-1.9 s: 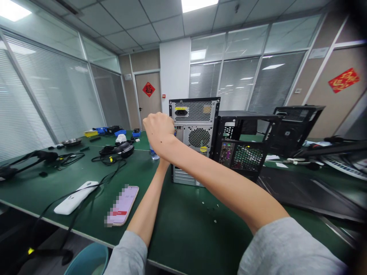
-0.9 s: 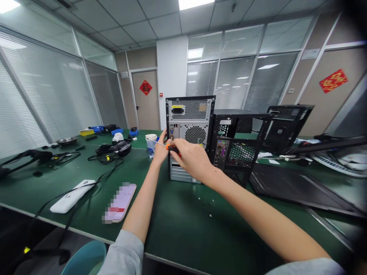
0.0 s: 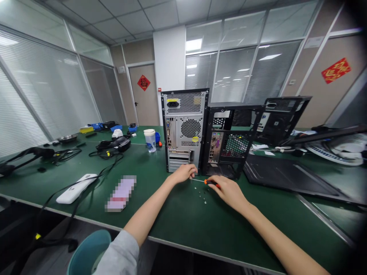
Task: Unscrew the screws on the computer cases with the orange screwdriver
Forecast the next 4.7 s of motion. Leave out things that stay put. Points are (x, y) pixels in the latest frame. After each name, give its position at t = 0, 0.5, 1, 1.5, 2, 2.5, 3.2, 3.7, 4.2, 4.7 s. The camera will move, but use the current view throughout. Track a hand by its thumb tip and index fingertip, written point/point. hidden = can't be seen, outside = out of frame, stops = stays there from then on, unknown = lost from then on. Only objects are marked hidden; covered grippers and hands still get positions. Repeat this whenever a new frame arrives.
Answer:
orange and black screwdriver: (207, 183) (214, 179) (214, 172) (213, 167) (213, 169) (212, 169) (201, 167) (177, 186) (166, 190) (166, 189)
small metal screw: hidden hidden (192, 166) (189, 160) (187, 160) (188, 160) (185, 151) (172, 164) hidden hidden
left hand: (195, 171)/(198, 175) (197, 191)/(196, 189) (193, 163)/(190, 163) (186, 159)/(184, 159) (185, 159)/(184, 159) (187, 160)/(184, 158) (163, 145)/(168, 145) (162, 150)/(165, 150) (165, 153)/(165, 151) (166, 155)/(165, 151)
right hand: (211, 184)/(208, 183) (217, 181)/(214, 180) (217, 173)/(215, 172) (217, 170)/(215, 167) (217, 174)/(215, 169) (217, 174)/(215, 169) (200, 171)/(201, 171) (173, 180)/(176, 182) (165, 183)/(166, 185) (165, 182)/(165, 185)

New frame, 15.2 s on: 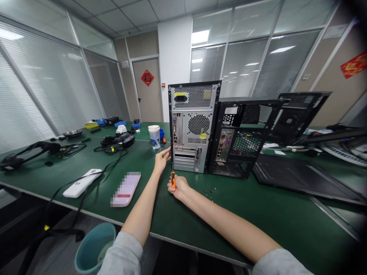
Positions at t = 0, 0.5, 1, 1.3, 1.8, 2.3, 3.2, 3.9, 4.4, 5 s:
right hand: (176, 176)/(172, 176) (169, 172)/(174, 177) (172, 173)/(174, 176) (173, 173)/(173, 176) (173, 173)/(171, 176) (175, 175)/(168, 176) (176, 172)/(174, 174) (170, 173)/(173, 175) stops

